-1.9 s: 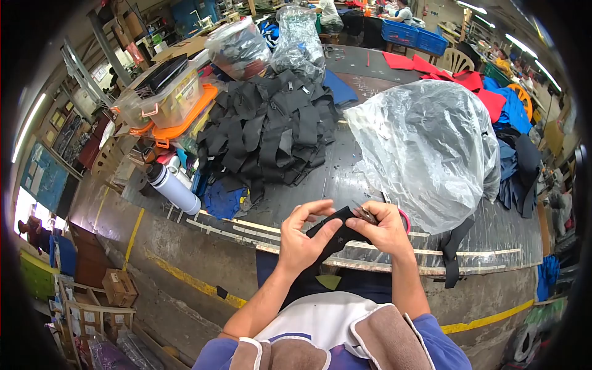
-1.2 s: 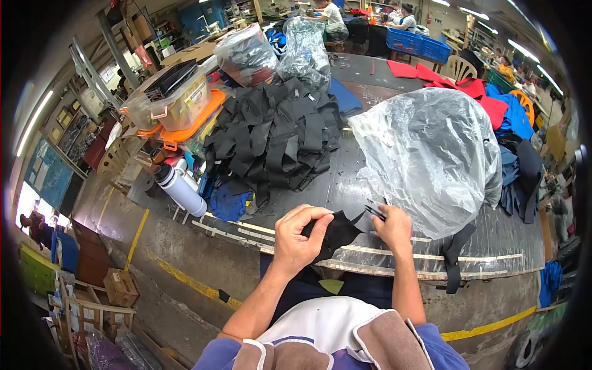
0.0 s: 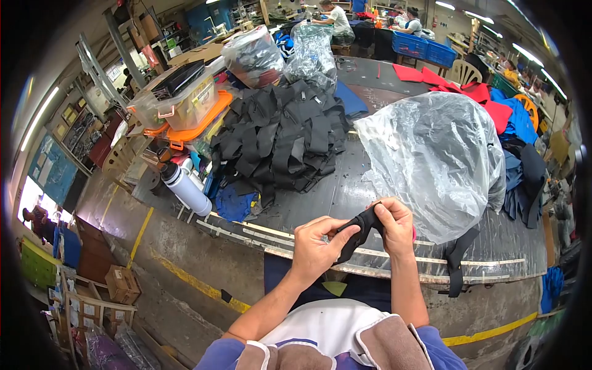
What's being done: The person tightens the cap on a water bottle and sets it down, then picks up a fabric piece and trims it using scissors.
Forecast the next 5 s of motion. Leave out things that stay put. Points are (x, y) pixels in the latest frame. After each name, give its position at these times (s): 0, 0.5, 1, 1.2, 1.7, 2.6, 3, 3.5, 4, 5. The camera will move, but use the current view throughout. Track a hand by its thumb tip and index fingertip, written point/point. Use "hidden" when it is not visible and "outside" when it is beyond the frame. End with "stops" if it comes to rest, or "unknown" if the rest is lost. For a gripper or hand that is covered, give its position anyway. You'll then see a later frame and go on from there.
black zippered fabric piece: (359, 231) (361, 232) (360, 238) (360, 239) (361, 242) (347, 237) (336, 220) (333, 221) (329, 230) (344, 221)
left hand: (355, 230)/(351, 222) (362, 236)/(351, 222) (356, 229)/(350, 230) (356, 224)/(351, 228) (352, 228)/(352, 231) (338, 211)/(338, 210) (314, 186)/(316, 185) (314, 187)/(316, 187) (317, 188)/(318, 189) (324, 205)/(311, 190)
right hand: (377, 207)/(374, 209) (377, 204)/(374, 208) (376, 205)/(376, 210) (375, 206)/(376, 211) (378, 208)/(379, 213) (380, 219)/(362, 212) (349, 236)/(341, 219) (328, 246)/(336, 226) (328, 257)/(333, 229) (340, 233)/(343, 228)

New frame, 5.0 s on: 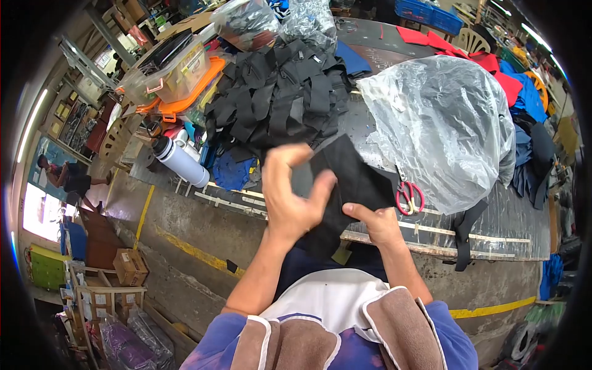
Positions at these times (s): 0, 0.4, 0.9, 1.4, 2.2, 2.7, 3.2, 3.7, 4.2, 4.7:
black zippered fabric piece: (350, 188) (353, 191) (353, 187) (361, 187) (370, 183) (366, 181) (364, 187) (361, 187) (362, 194) (359, 195)
left hand: (326, 170)/(311, 153) (342, 204)/(334, 189) (337, 201)/(334, 196) (340, 199)/(325, 208) (341, 187)/(334, 195) (337, 187)/(338, 184) (333, 192)/(334, 191) (330, 189)/(329, 191) (331, 189)/(332, 188) (327, 189)/(328, 190)
right hand: (345, 201)/(348, 195) (363, 197)/(369, 181) (395, 179)/(395, 176) (405, 177)/(408, 176) (412, 185)/(414, 182) (411, 189)/(413, 183) (409, 189)/(410, 183) (406, 191)/(409, 185) (408, 192)/(411, 191) (411, 191)/(413, 191)

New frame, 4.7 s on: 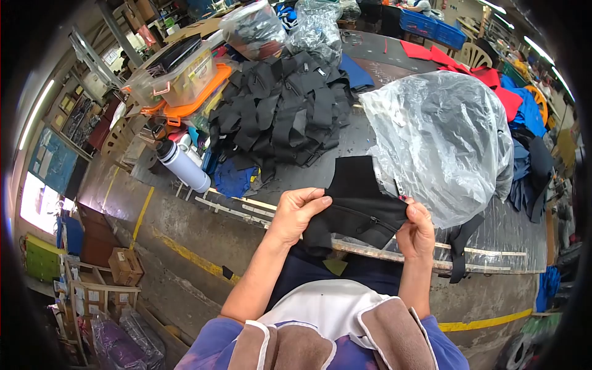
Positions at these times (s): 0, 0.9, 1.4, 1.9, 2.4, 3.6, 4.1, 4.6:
black zippered fabric piece: (357, 207) (353, 197) (352, 228) (347, 245) (346, 231) (336, 236) (333, 226) (337, 228)
left hand: (327, 200)/(327, 201) (326, 196)/(329, 194) (338, 216)/(335, 208) (334, 230)/(334, 216) (267, 165)/(276, 174) (334, 202)/(337, 200) (291, 153)/(295, 150) (290, 154)/(292, 150)
right hand: (407, 204)/(409, 204) (393, 206)/(399, 206) (361, 220)/(370, 190) (345, 236)/(353, 231) (354, 230)/(368, 232) (346, 235)/(356, 238) (349, 244)/(359, 248) (354, 248)/(366, 252)

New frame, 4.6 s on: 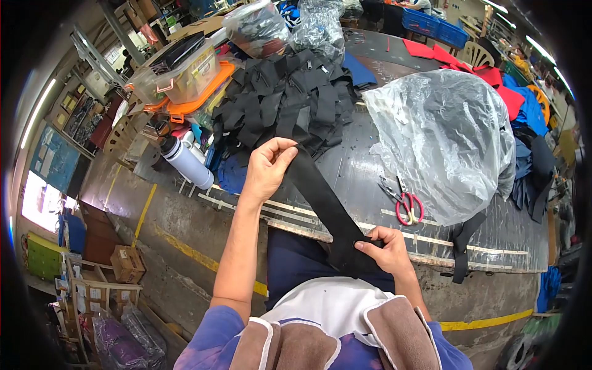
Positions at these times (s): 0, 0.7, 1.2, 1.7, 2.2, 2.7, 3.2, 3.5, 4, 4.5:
black zippered fabric piece: (340, 224) (330, 221) (344, 234) (353, 239) (339, 231) (337, 232) (340, 235) (340, 238) (340, 236) (358, 226)
red-handled scissors: (407, 203) (407, 203) (407, 203) (407, 203) (403, 200) (404, 199) (377, 224) (377, 225) (410, 216) (416, 218)
left hand: (294, 149)/(297, 146) (304, 150)/(304, 147) (357, 207)/(355, 206) (365, 218)/(365, 215) (342, 196)/(343, 194) (339, 191)/(339, 191) (348, 195)/(347, 196) (350, 200)/(349, 199) (350, 203)/(349, 202) (358, 188)/(360, 185)
right hand: (357, 244)/(370, 248) (346, 245)/(355, 247) (369, 219)/(372, 208) (377, 216)/(378, 212) (405, 205)/(414, 202) (400, 210)/(405, 212) (362, 247)/(386, 223) (361, 246)/(388, 228) (406, 222)/(418, 216) (365, 236)/(367, 221)

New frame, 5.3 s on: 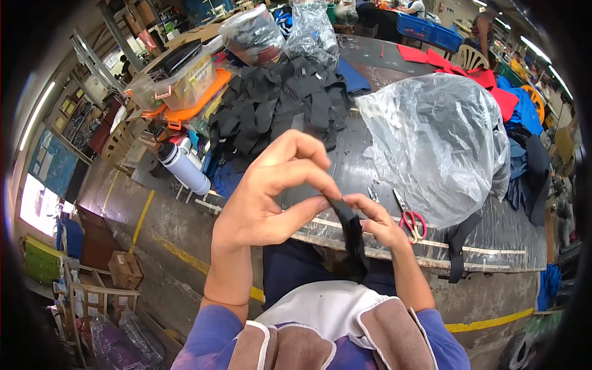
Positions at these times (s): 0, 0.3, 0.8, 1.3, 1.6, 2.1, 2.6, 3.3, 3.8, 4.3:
black zippered fabric piece: (352, 233) (310, 226) (309, 210) (309, 215) (307, 215) (317, 216) (323, 218) (317, 223) (322, 239) (331, 240)
left hand: (319, 199)/(331, 186) (333, 160)/(336, 153) (307, 120)/(308, 119) (286, 121)/(290, 121) (288, 132)/(291, 130) (280, 146)/(284, 141) (289, 153)/(292, 151) (315, 173)/(314, 171) (339, 199)/(338, 198) (346, 204)/(346, 202)
right hand: (355, 230)/(343, 219) (326, 254)/(319, 227) (313, 230)/(316, 231) (320, 228)/(329, 233) (321, 230)/(331, 233) (331, 230)/(342, 231) (338, 231)/(348, 230) (330, 228)/(337, 219) (350, 201)/(353, 193) (359, 197)/(362, 197)

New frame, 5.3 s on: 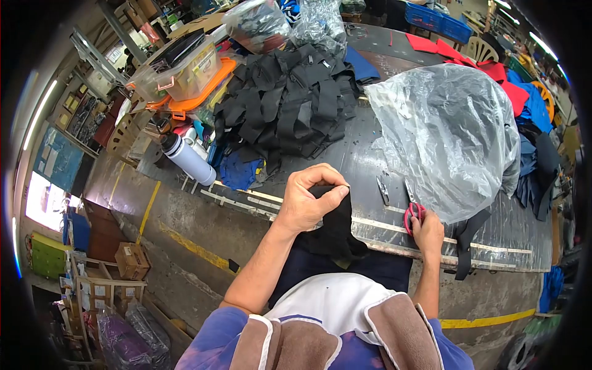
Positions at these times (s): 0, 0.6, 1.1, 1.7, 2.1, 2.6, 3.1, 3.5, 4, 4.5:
black zippered fabric piece: (335, 231) (335, 235) (334, 235) (342, 236) (342, 230) (358, 202) (356, 205) (341, 228) (339, 202) (344, 204)
red-handled scissors: (413, 213) (379, 223) (393, 212) (410, 213) stops
left hand: (344, 189)/(343, 190) (349, 198)/(348, 197) (351, 201)/(349, 199) (366, 204)/(368, 199) (356, 192)/(356, 188) (354, 229)/(358, 219) (352, 228)/(352, 218) (350, 223)/(343, 217) (281, 194)/(301, 175) (345, 214)/(343, 193)
right hand: (414, 220)/(423, 214) (369, 240)/(391, 216) (381, 222)/(403, 216) (384, 214)/(391, 201) (359, 208)/(362, 202) (376, 179)/(372, 177) (383, 170)/(381, 175) (350, 214)/(347, 209) (362, 192)/(359, 188) (368, 184)/(364, 182)

